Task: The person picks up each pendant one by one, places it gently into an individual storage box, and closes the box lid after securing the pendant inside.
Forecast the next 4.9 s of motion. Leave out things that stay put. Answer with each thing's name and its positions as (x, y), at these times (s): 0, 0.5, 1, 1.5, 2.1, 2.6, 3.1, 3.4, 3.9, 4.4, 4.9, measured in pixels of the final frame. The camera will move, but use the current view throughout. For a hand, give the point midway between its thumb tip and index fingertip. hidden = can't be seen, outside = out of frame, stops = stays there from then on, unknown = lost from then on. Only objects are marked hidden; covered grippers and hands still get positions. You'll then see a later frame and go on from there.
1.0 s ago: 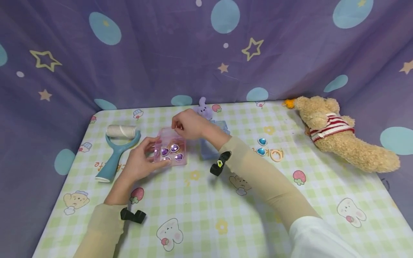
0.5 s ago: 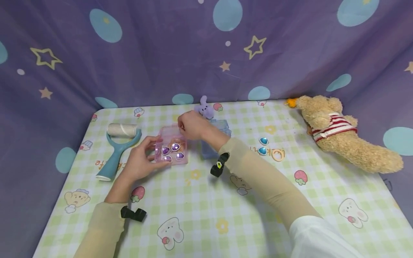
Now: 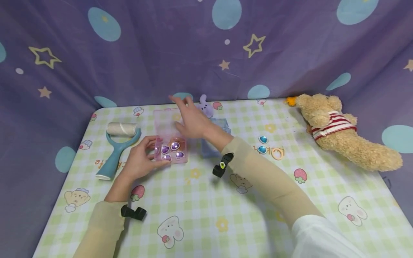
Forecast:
right hand: (167, 111) (163, 123) (167, 145) (168, 152) (168, 150) (168, 150) (169, 151) (173, 143) (208, 121) (238, 121) (254, 134)

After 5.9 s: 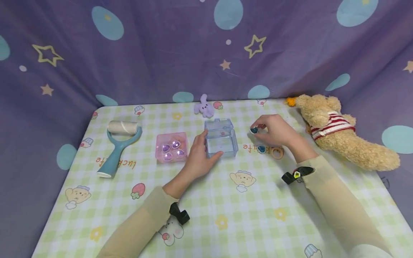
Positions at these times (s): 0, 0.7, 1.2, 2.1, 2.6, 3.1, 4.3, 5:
blue teardrop pendant: (254, 130) (229, 126) (215, 134) (213, 142) stops
right hand: (248, 132) (222, 128) (209, 137) (208, 145) (209, 147) (209, 147) (214, 137) (236, 130)

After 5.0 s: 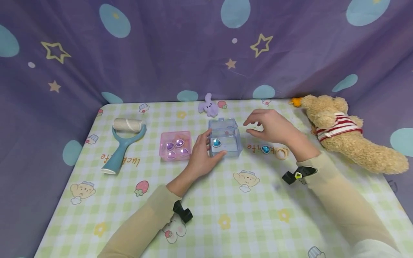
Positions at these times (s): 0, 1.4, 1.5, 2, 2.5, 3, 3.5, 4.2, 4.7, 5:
blue teardrop pendant: (266, 149) (266, 150) (266, 150) (261, 144) (240, 134) (230, 139) (228, 141) (229, 145) stops
right hand: (241, 129) (258, 152) (258, 152) (253, 147) (234, 137) (223, 142) (222, 146) (225, 148) stops

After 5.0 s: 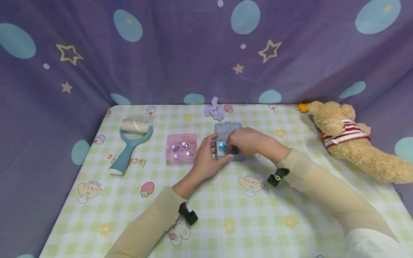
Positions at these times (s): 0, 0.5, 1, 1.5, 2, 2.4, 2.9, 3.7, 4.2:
right hand: (233, 152) (233, 152) (229, 147) (233, 128) (235, 128) (236, 118) (239, 112) (237, 144) (236, 145)

